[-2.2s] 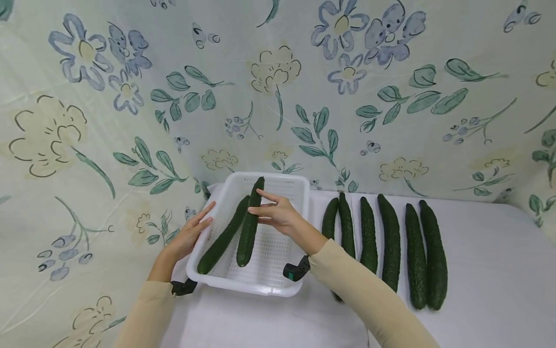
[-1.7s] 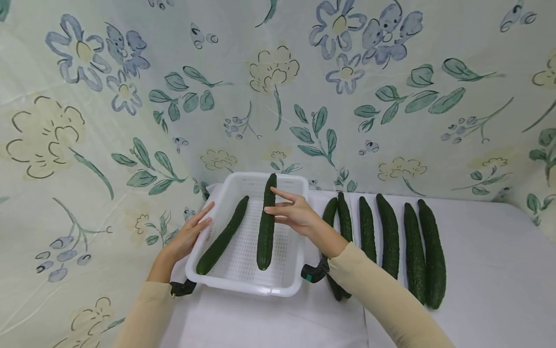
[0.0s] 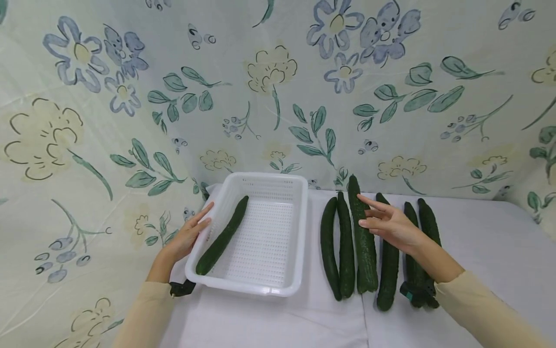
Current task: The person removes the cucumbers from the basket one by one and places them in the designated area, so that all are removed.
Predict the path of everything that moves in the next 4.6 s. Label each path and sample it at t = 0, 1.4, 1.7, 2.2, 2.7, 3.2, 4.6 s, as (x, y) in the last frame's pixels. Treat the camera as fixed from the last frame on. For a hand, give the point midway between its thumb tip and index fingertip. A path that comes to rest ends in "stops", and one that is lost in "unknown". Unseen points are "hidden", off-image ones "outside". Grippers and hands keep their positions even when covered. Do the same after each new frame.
slender green cucumber: (363, 234) (446, 249) (452, 253) (460, 256) (461, 257) (457, 255) (435, 249)
right hand: (365, 208) (452, 224) (459, 228) (464, 232) (464, 234) (460, 236) (425, 194)

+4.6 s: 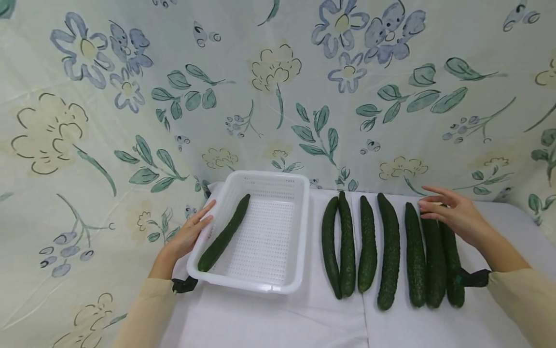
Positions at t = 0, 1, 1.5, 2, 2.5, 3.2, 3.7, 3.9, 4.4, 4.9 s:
right hand: (427, 195) (355, 178) (315, 180) (282, 185) (258, 192) (242, 206) (236, 215) (234, 217) (233, 218) (235, 214)

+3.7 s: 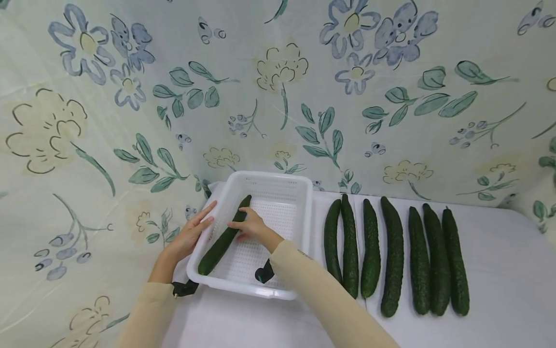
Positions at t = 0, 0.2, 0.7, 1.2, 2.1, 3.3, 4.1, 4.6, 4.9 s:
thick green cucumber: (227, 237) (227, 236) (227, 236) (226, 236) (234, 224) (293, 232) (342, 237) (365, 242) (381, 246)
right hand: (237, 217) (235, 218) (234, 219) (236, 215) (243, 197) (299, 202) (345, 205) (369, 212) (385, 216)

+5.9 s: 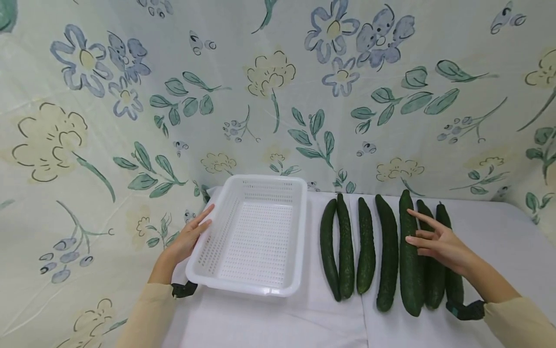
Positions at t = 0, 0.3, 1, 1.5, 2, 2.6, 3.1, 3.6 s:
thick green cucumber: (410, 253) (421, 253) (448, 258) (465, 260) (476, 264) stops
right hand: (415, 223) (429, 223) (455, 228) (471, 230) (482, 233) stops

